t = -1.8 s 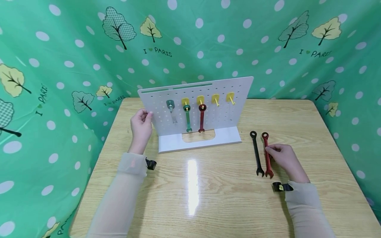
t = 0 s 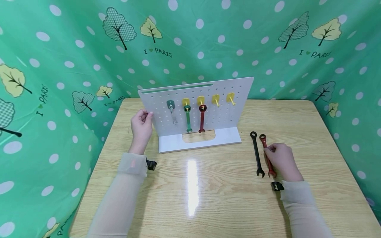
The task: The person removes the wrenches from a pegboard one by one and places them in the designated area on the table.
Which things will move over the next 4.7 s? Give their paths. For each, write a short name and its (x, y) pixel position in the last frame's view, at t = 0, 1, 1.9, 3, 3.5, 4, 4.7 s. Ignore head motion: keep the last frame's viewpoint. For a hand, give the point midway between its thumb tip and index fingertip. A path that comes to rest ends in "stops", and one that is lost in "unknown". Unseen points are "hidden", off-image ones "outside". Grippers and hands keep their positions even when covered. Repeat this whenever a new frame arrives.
right hand: (265, 151) (265, 152) (262, 145) (241, 140) (232, 140) (226, 137) (221, 134)

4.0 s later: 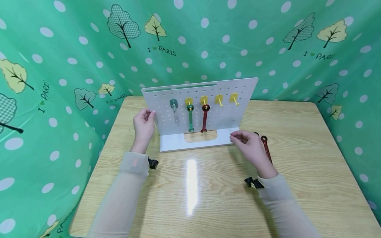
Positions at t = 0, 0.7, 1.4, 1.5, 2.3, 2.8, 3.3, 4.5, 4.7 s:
right hand: (229, 137) (224, 134) (220, 132) (219, 132) (213, 129) (212, 128) (210, 123) (202, 119) (202, 119)

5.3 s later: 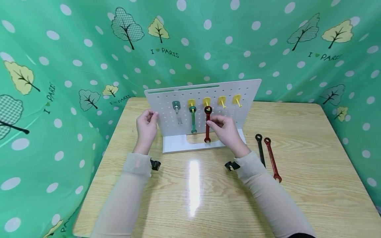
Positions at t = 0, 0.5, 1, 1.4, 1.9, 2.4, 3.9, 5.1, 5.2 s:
larger red wrench: (208, 125) (209, 128) (209, 131) (210, 133) (209, 131) (212, 132) (227, 140) (239, 142) (240, 142)
right hand: (205, 121) (206, 123) (207, 125) (207, 126) (207, 125) (209, 127) (225, 134) (238, 135) (239, 136)

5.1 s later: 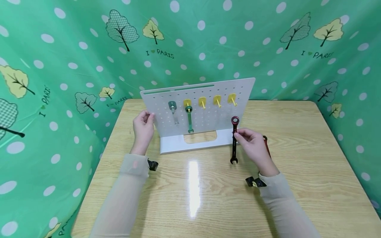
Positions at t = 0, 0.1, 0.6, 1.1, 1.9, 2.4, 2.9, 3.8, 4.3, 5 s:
larger red wrench: (235, 140) (236, 141) (243, 141) (249, 143) (262, 147) (265, 150) (270, 151) (278, 153) (281, 155) (284, 157)
right hand: (233, 134) (235, 134) (242, 136) (249, 137) (262, 140) (266, 142) (271, 143) (280, 145) (283, 146) (285, 149)

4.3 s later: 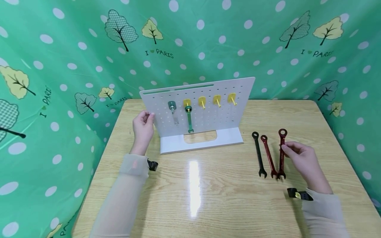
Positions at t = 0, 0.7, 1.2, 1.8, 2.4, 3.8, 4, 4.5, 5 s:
right hand: (283, 145) (285, 148) (286, 149) (285, 150) (284, 150) (280, 153) stops

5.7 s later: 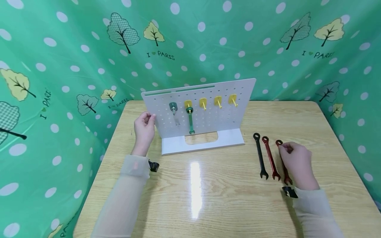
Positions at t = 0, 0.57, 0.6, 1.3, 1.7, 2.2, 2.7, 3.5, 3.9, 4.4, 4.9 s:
right hand: (281, 147) (276, 145) (275, 144) (263, 142) (258, 141) (252, 141) (245, 141) (235, 137) (227, 135) (217, 132) (212, 130)

